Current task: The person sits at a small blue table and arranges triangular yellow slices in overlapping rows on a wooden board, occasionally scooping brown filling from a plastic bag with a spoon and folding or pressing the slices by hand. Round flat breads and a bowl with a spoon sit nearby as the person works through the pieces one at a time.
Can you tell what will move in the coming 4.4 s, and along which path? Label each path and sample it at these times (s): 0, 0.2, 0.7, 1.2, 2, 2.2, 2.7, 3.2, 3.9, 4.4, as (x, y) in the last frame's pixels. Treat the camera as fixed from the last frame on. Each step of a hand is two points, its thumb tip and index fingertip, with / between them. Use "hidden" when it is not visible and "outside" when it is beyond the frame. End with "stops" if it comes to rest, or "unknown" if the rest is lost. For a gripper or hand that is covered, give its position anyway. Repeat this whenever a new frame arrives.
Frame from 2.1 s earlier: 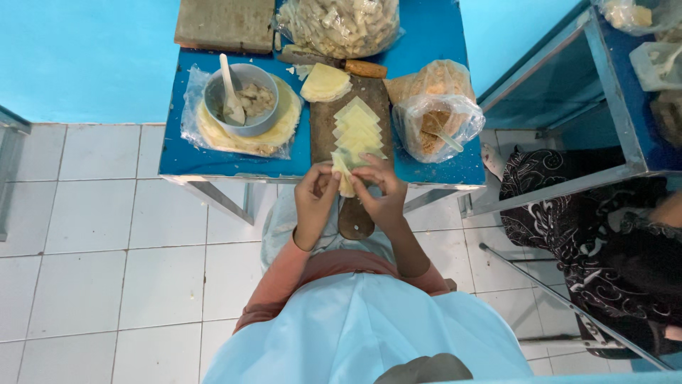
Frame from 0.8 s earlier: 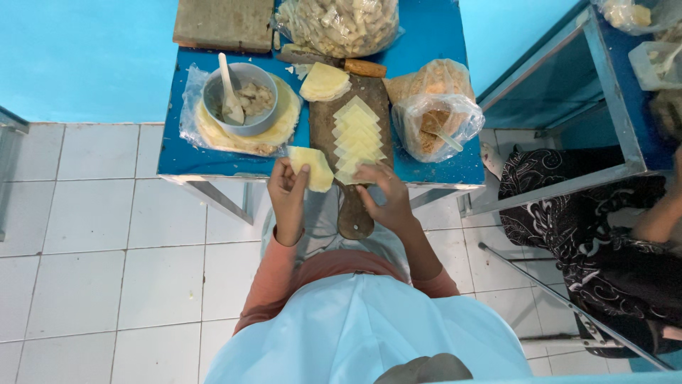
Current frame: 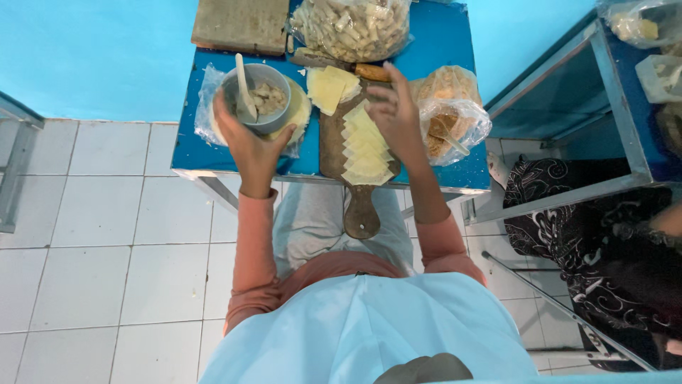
light blue bowl with spoon and filling: (256, 98) (254, 94) (372, 164) (362, 175) (354, 179) (357, 182) (355, 176) stops
left hand: (293, 126)/(221, 91) (289, 115)/(211, 74) (377, 204)/(321, 142) (341, 217)/(331, 159) (349, 234)/(321, 170) (351, 238)/(320, 173) (339, 221)/(325, 164) (337, 223)/(320, 165) (349, 227)/(315, 170) (352, 225)/(315, 170)
right hand: (369, 109)/(389, 67) (381, 127)/(397, 94) (388, 173)/(422, 136) (392, 216)/(382, 186) (351, 231)/(345, 196) (358, 237)/(349, 193) (379, 209)/(373, 160) (376, 209)/(366, 164) (385, 218)/(360, 186) (378, 222)/(372, 181)

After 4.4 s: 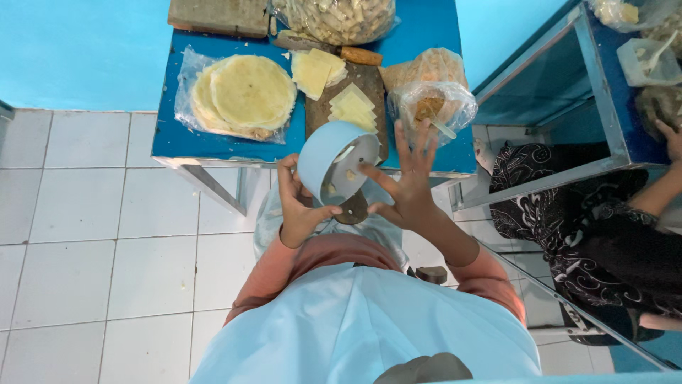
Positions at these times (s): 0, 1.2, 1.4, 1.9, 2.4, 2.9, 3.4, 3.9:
light blue bowl with spoon and filling: (338, 163) (329, 157) (333, 161) (354, 156) (479, 155) stops
left hand: (341, 211)/(302, 157) (334, 203)/(294, 155) (340, 206)/(297, 158) (337, 182)/(323, 153) (355, 159)/(355, 141) (341, 177)/(343, 159) (345, 181)/(349, 163) (347, 181)/(351, 162)
right hand: (366, 207)/(360, 167) (364, 206)/(356, 167) (358, 196)/(348, 166) (364, 220)/(401, 150) (448, 166)/(531, 151) (417, 174)/(424, 148) (357, 172)/(357, 146) (359, 176)/(354, 149)

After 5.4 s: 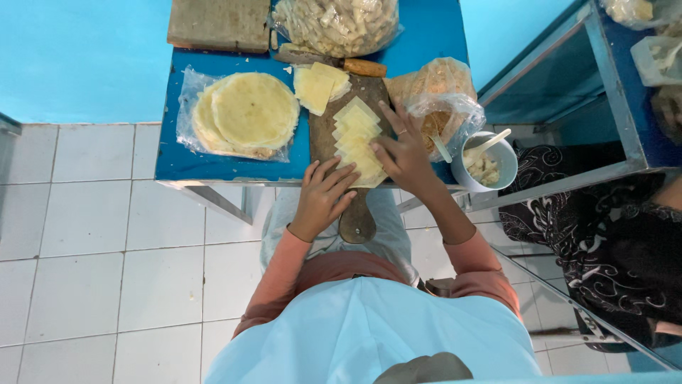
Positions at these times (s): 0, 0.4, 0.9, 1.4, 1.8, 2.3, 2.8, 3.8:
right hand: (375, 148)/(373, 144) (370, 150)/(366, 135) (366, 147)/(359, 128) (366, 138)/(362, 118) (373, 130)/(371, 114) (374, 128)/(371, 109) (369, 119)/(362, 112) (369, 112)/(372, 99)

